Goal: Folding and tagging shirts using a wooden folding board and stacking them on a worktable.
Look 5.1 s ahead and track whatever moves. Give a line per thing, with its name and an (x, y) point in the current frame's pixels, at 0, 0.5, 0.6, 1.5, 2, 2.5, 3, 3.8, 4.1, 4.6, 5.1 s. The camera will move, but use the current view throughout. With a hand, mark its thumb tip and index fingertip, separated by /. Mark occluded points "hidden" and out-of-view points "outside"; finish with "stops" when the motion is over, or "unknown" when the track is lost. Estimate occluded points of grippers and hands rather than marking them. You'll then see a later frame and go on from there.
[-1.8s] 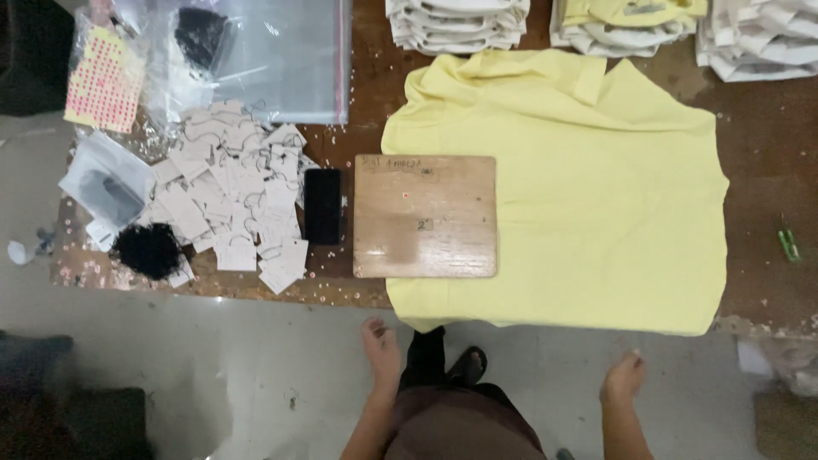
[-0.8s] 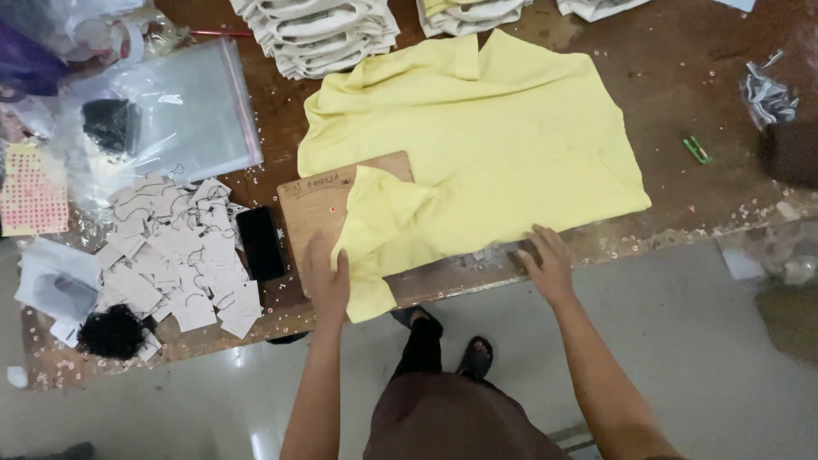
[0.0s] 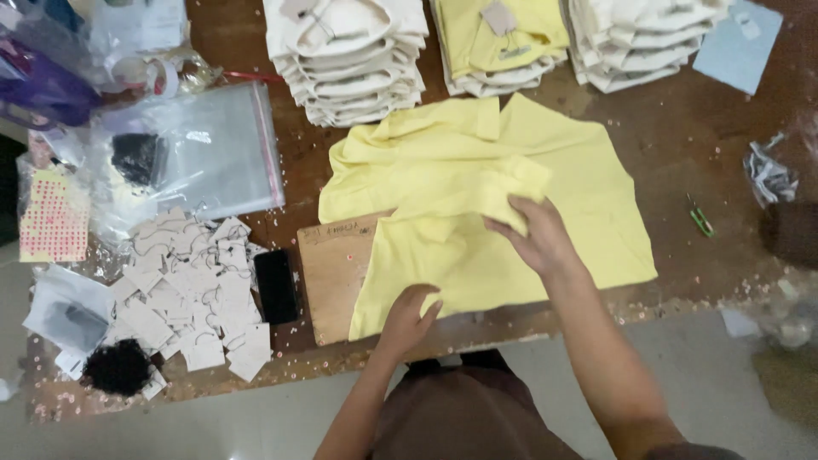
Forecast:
yellow long-sleeved shirt: (486, 217) (484, 204) (484, 204) (484, 243) (478, 242) (471, 252) (484, 251) (486, 249) (476, 242) (486, 253) (449, 258)
left hand: (441, 303)/(439, 291) (376, 250)/(372, 252) (355, 208)/(347, 202) (377, 283)/(370, 272) (378, 285)/(369, 277) (405, 295)/(419, 292) (367, 294)/(354, 275) (463, 268)/(453, 248) (598, 276)/(602, 243) (660, 295)/(636, 264) (569, 288)/(556, 281)
right hand: (508, 197)/(511, 181) (589, 183)/(592, 170) (566, 141)/(559, 130) (574, 223)/(576, 212) (414, 154)/(423, 164) (467, 374)/(460, 378) (426, 259)/(423, 231) (584, 194)/(589, 176) (634, 194)/(637, 173) (623, 204)/(618, 176) (557, 196)/(548, 195)

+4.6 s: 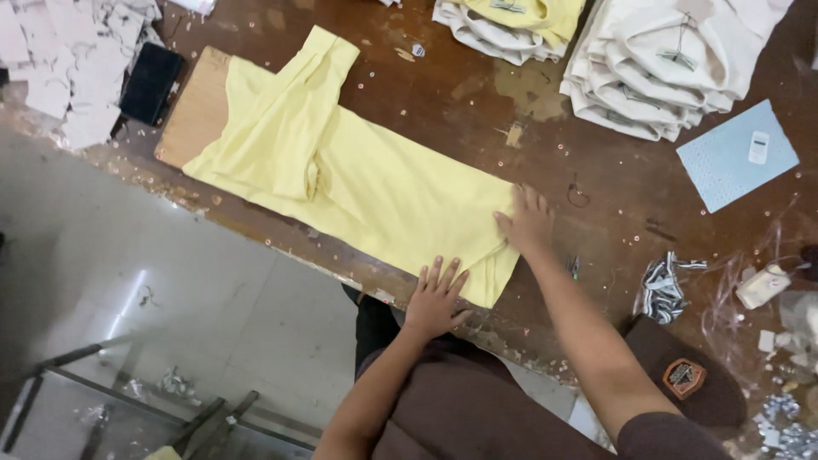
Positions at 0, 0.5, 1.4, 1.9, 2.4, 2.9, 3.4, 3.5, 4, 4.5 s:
wooden folding board: (197, 109) (197, 109) (197, 109) (197, 109) (197, 109) (180, 94) (318, 204) (323, 216) (326, 228) (414, 195)
yellow long-sleeved shirt: (364, 185) (331, 170) (316, 157) (306, 151) (244, 141) (233, 123) (257, 152) (260, 162) (277, 161) (280, 144)
left hand: (470, 313)/(469, 271) (400, 255)/(400, 247) (395, 265)/(401, 225) (394, 243)/(396, 222) (170, 169)/(185, 175) (154, 149)/(154, 159) (240, 244)/(235, 235) (247, 253)/(247, 238) (264, 236)/(261, 237) (291, 221)/(271, 223)
right hand: (497, 211)/(516, 186) (451, 168)/(452, 168) (464, 189)/(459, 166) (412, 167)/(408, 164) (170, 64)/(158, 53) (211, 53)/(234, 55) (311, 128)/(313, 126) (300, 139)/(315, 125) (349, 168)/(361, 164) (452, 227)/(457, 223)

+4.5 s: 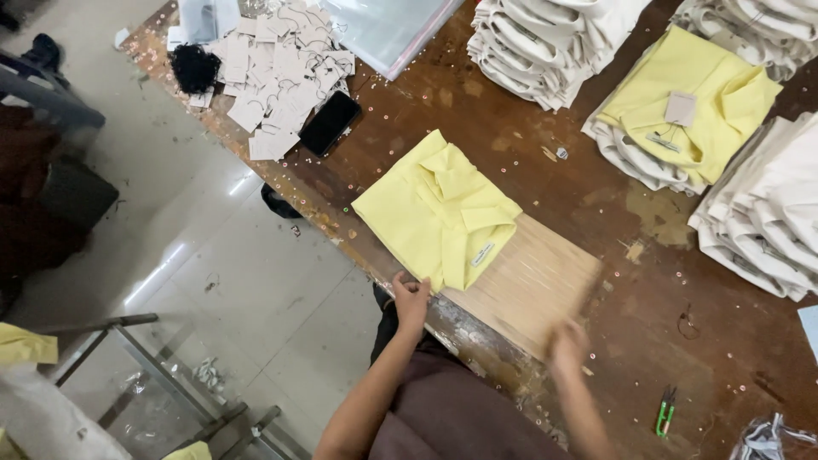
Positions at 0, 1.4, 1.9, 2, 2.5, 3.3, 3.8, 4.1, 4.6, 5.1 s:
wooden folding board: (530, 284) (621, 294) stops
yellow long-sleeved shirt: (437, 211) (402, 118) (408, 130) (402, 125) (414, 126) (420, 129) (418, 155) stops
paper hang tag with black string: hidden hidden (305, 78) (327, 99) hidden hidden (444, 260) (434, 253) (416, 240) (411, 234)
left hand: (428, 281)/(404, 275) (314, 87)/(303, 73) (307, 69)/(315, 70) (331, 101)/(338, 100) (394, 209)/(404, 203) (413, 207)/(422, 198) (414, 211)/(414, 208) (399, 175)/(402, 178) (404, 178)/(406, 157) (408, 207)/(423, 184)
right hand: (558, 324)/(563, 322) (368, 159)/(387, 141) (384, 170)/(402, 152) (382, 164)/(397, 142) (463, 205)/(461, 208) (422, 218)/(416, 221) (410, 218)/(411, 212) (400, 236)/(405, 228) (423, 225)/(424, 225) (418, 214)/(421, 213)

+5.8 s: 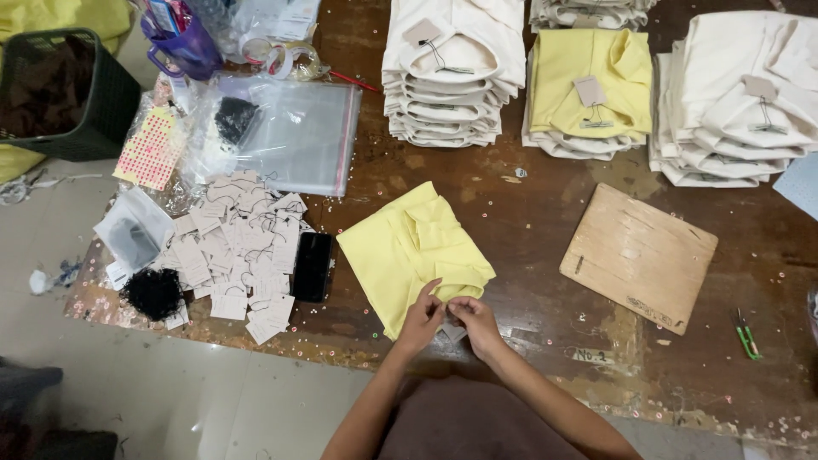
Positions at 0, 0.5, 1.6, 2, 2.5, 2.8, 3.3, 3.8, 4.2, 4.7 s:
yellow long-sleeved shirt: (414, 256) (414, 256) (405, 257) (567, 258) outside (791, 55) (774, 71) stops
paper hang tag with black string: (451, 331) (457, 326) (407, 265) (600, 253) outside outside outside stops
left hand: (441, 308)/(439, 279) (447, 308)/(445, 288) (410, 296)/(375, 303) (557, 280)/(541, 270) outside/(787, 35) (751, 88)/(711, 77) (531, 330)/(522, 307) outside outside outside
right hand: (450, 307)/(450, 302) (455, 301)/(453, 308) (433, 239)/(454, 239) (599, 243)/(604, 227) outside outside (535, 322)/(524, 317) outside outside outside

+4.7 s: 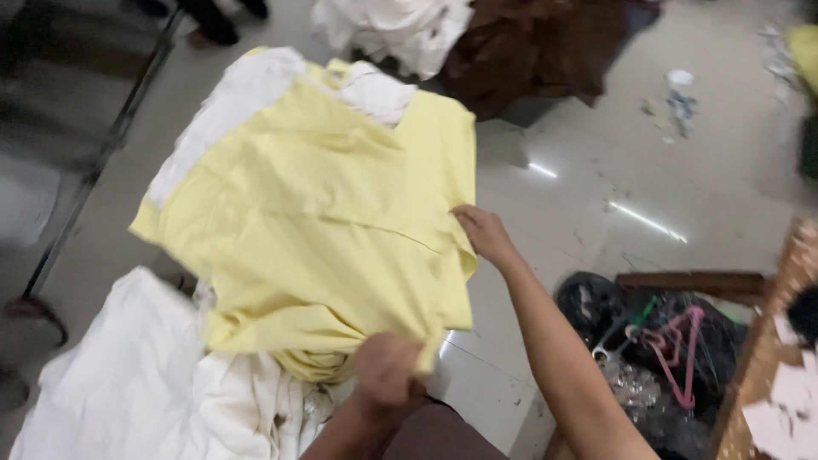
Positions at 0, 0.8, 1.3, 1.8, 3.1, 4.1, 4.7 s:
yellow long-sleeved shirt: (326, 230) outside outside outside outside outside outside
left hand: (420, 381)/(419, 349) outside outside outside outside outside outside
right hand: (458, 217)/(452, 218) outside outside outside unknown

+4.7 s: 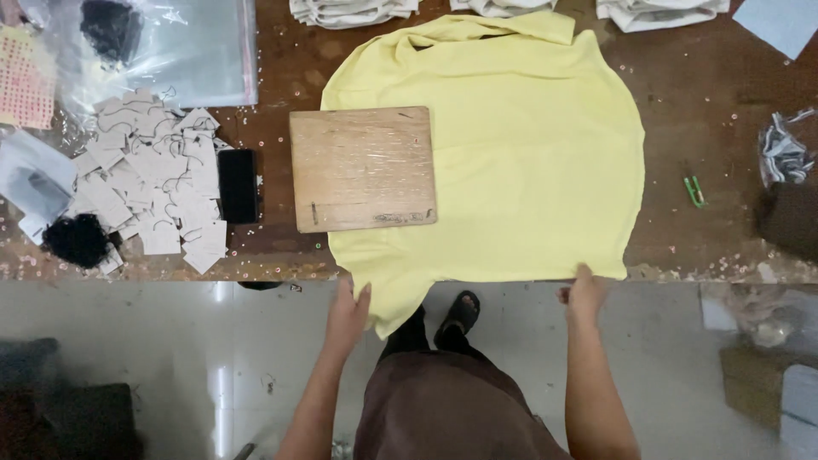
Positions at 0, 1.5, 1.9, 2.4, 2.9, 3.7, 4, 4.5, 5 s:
yellow long-sleeved shirt: (492, 160) (486, 118) (495, 112) (482, 117) (482, 157) (474, 149) (471, 147) (451, 120) (464, 149)
left hand: (366, 284)/(358, 281) (394, 198)/(393, 180) (367, 131)/(365, 127) (366, 53)/(359, 60) (362, 159)/(362, 148) (362, 153)/(357, 146) (358, 157)/(356, 146) (374, 130)/(384, 141) (367, 197)/(352, 172)
right hand: (581, 264)/(577, 271) (522, 102)/(518, 89) (598, 104)/(595, 92) (571, 35)/(583, 33) (568, 173)/(568, 142) (525, 83)/(519, 63) (512, 48)/(509, 41) (440, 160)/(438, 169) (375, 120)/(380, 103)

